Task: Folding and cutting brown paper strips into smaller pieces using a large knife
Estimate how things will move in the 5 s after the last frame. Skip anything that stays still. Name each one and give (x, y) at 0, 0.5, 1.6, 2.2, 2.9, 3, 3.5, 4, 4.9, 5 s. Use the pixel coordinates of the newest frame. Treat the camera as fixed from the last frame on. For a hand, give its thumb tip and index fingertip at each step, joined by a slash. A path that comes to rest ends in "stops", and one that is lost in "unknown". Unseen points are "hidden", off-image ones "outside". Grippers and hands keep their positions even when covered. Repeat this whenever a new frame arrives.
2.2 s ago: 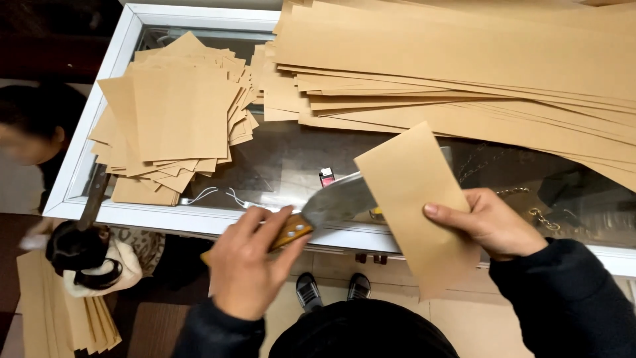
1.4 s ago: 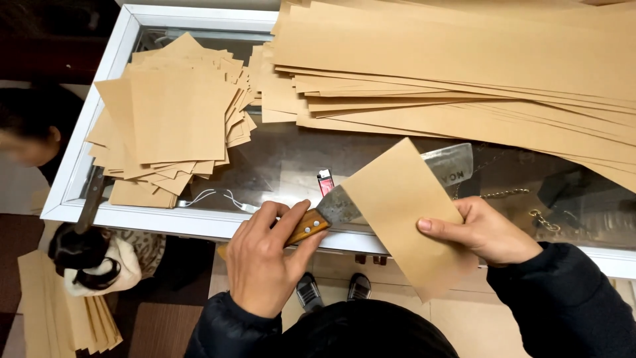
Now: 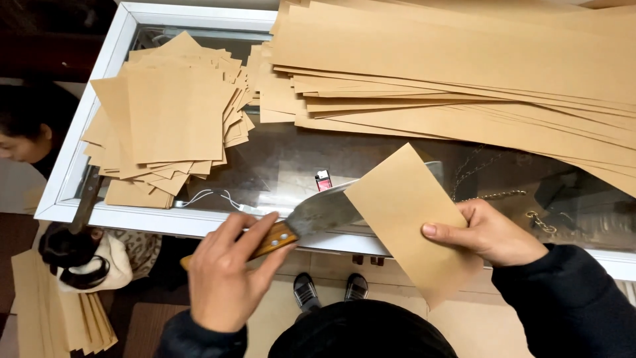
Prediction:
large knife with wooden handle: (313, 217) (320, 218) (321, 222) (299, 221) (321, 214) (321, 215) (254, 186) (252, 154) stops
brown paper strip: (413, 223) (407, 224) (404, 231) (412, 237) (392, 244) (393, 245) (405, 244) (423, 225) (428, 223) (451, 220)
left hand: (290, 246)/(273, 215) (300, 247)/(282, 219) (305, 247)/(290, 216) (279, 247)/(263, 217) (304, 240)/(291, 209) (302, 239)/(290, 208) (239, 224)/(212, 192) (243, 189)/(226, 163) (383, 224)/(375, 245) (398, 216)/(400, 225)
right hand: (424, 230)/(419, 241) (416, 231)/(411, 244) (412, 243)/(405, 247) (420, 244)/(418, 255) (404, 253)/(405, 262) (406, 253)/(398, 259) (413, 252)/(414, 265) (415, 213)/(404, 199) (431, 204)/(412, 191) (458, 189)/(436, 176)

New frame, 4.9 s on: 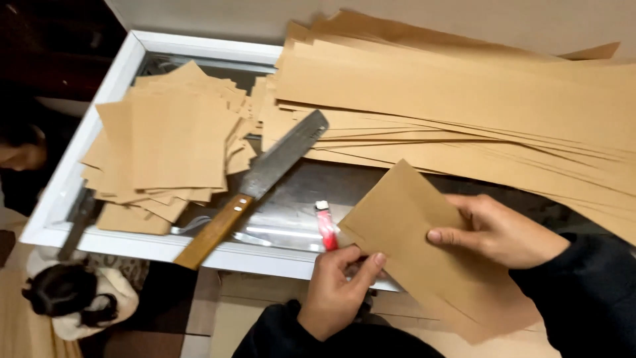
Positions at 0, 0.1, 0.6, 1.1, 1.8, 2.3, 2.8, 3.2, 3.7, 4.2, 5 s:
brown paper strip: (427, 257) (449, 254) (379, 215) (361, 197) (389, 213) (401, 214) (402, 215) (402, 219) stops
brown paper strip: hidden hidden (499, 225) (536, 223) stops
left hand: (383, 256)/(374, 277) (397, 248)/(399, 257) (317, 212)/(320, 232) (318, 210)/(316, 220) (316, 215)/(319, 187) (405, 250)/(419, 220) (421, 248)/(416, 218) (371, 232)/(368, 198) (369, 232)/(367, 199) (371, 231)/(370, 202) (373, 237)/(370, 204)
right hand: (430, 237)/(410, 223) (456, 223)/(434, 209) (497, 207)/(491, 187) (447, 223)/(439, 173) (450, 221)/(461, 231) (446, 222)/(446, 236) (440, 220)/(453, 233) stops

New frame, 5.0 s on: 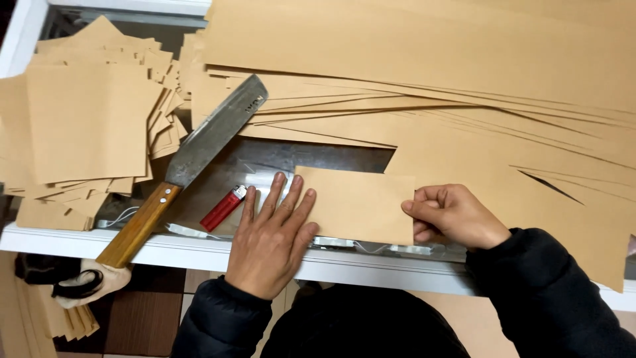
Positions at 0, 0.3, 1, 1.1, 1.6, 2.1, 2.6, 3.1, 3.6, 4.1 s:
red lighter: (223, 209) (223, 209) (223, 209) (228, 208) (259, 202) (287, 179) (282, 149) (286, 206) (275, 214) (283, 145)
brown paper strip: (355, 206) (354, 204) (333, 195) (334, 194) (341, 194) (348, 192) (348, 193) stops
left hand: (316, 228)/(314, 191) (320, 233)/(310, 183) (307, 229)/(286, 183) (275, 227)/(253, 180) (256, 215)/(254, 201) (287, 188)/(288, 172) (284, 158)/(283, 145) (283, 215)/(284, 201) (273, 224)/(275, 209) (284, 155)/(281, 145)
right hand: (402, 205)/(418, 218) (404, 204)/(425, 220) (314, 213)/(316, 186) (311, 217)/(312, 191) (305, 237)/(306, 199) (302, 245)/(301, 203) (305, 241)/(307, 199) (303, 241)/(307, 197) (309, 244)/(312, 200) (313, 245)/(313, 203)

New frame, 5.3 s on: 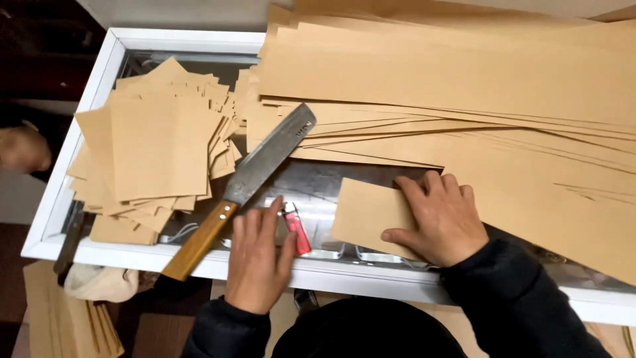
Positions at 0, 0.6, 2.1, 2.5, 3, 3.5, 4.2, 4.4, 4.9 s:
large knife with wooden handle: (241, 187) (241, 187) (241, 187) (238, 188) (249, 226) (247, 243) (308, 234) stops
brown paper strip: (383, 217) (350, 231) (341, 269) (401, 240) (433, 239) (426, 230) (382, 242) (379, 245) (381, 248)
left hand: (291, 234)/(280, 198) (306, 274)/(307, 243) (284, 242)/(288, 242) (232, 227)/(202, 192) (239, 265)/(221, 227) (232, 273)/(216, 247) (295, 265)/(273, 235) stops
right hand: (381, 237)/(399, 183) (351, 245)/(382, 203) (347, 280)/(341, 273) (409, 253)/(400, 265) (437, 249)/(427, 252) (431, 240)/(422, 244) (388, 255)/(379, 253) (384, 262)/(375, 259) (389, 263)/(381, 263)

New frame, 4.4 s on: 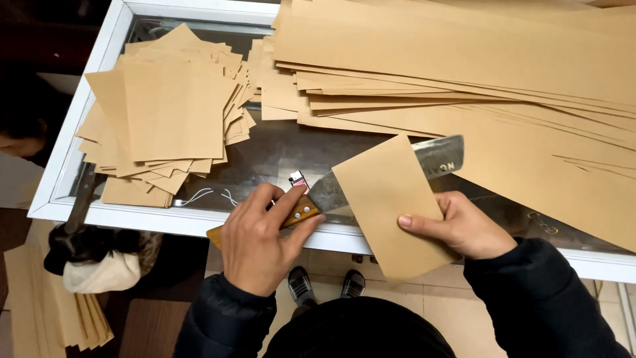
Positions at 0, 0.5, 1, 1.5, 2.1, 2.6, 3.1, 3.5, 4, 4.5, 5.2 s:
large knife with wooden handle: (331, 193) (331, 197) (319, 206) (292, 215) (321, 208) (271, 215) (322, 211) (290, 214) (317, 217) (303, 214) (327, 215)
brown paper strip: (396, 207) (397, 211) (398, 215) (404, 211) (386, 219) (413, 213) (385, 228) (406, 229) (388, 234) (406, 235) (385, 250)
left hand: (321, 217)/(302, 189) (318, 220)/(300, 191) (305, 233)/(286, 202) (278, 244)/(258, 210) (313, 230)/(296, 197) (258, 241)/(239, 207) (314, 231)/(297, 200) (276, 242)/(257, 204) (306, 242)/(288, 205) (289, 239)/(274, 204) (317, 240)/(302, 206)
right hand: (401, 221)/(390, 222) (405, 223)/(396, 226) (408, 226)/(399, 229) (410, 223)/(404, 228) (399, 231)/(388, 231) (419, 223)/(424, 236) (394, 240)/(383, 237) (416, 239)/(407, 239) (397, 244)/(392, 246) (416, 247)/(408, 248) (396, 260)/(386, 259)

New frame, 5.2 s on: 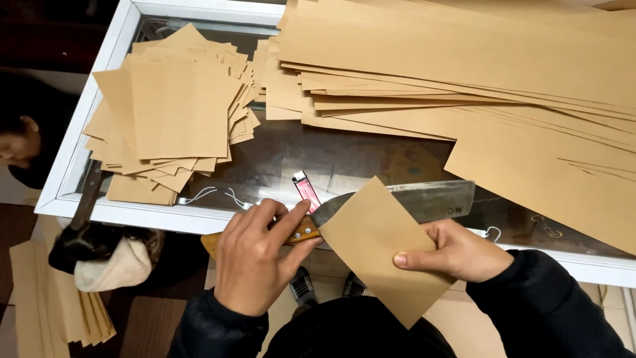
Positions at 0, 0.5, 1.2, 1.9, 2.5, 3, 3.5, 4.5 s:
large knife with wooden handle: (330, 214) (294, 216) (228, 189) (271, 147) stops
red lighter: (306, 193) (306, 193) (306, 193) (306, 193) (306, 193) (306, 193) (299, 187) (304, 177)
brown paper strip: (388, 251) (404, 250) (411, 250) (386, 198) (306, 181) (142, 120) (151, 123) (151, 123)
brown paper strip: (551, 190) (551, 190) (551, 190) (551, 190) (551, 190) (551, 190) (551, 190) (513, 185)
left hand: (319, 239)/(305, 204) (279, 240)/(265, 204) (220, 217)/(191, 190) (266, 183)/(251, 155) (256, 207)/(228, 154) (115, 141)/(54, 107) (176, 166)/(163, 148) (370, 213)/(358, 192)
right hand: (398, 261)/(388, 259) (415, 260)/(419, 269) (420, 261)/(412, 265) (394, 204)/(378, 210) (315, 193)/(306, 220) (305, 191)/(291, 193) (317, 192)/(303, 190) (484, 176)/(503, 129)

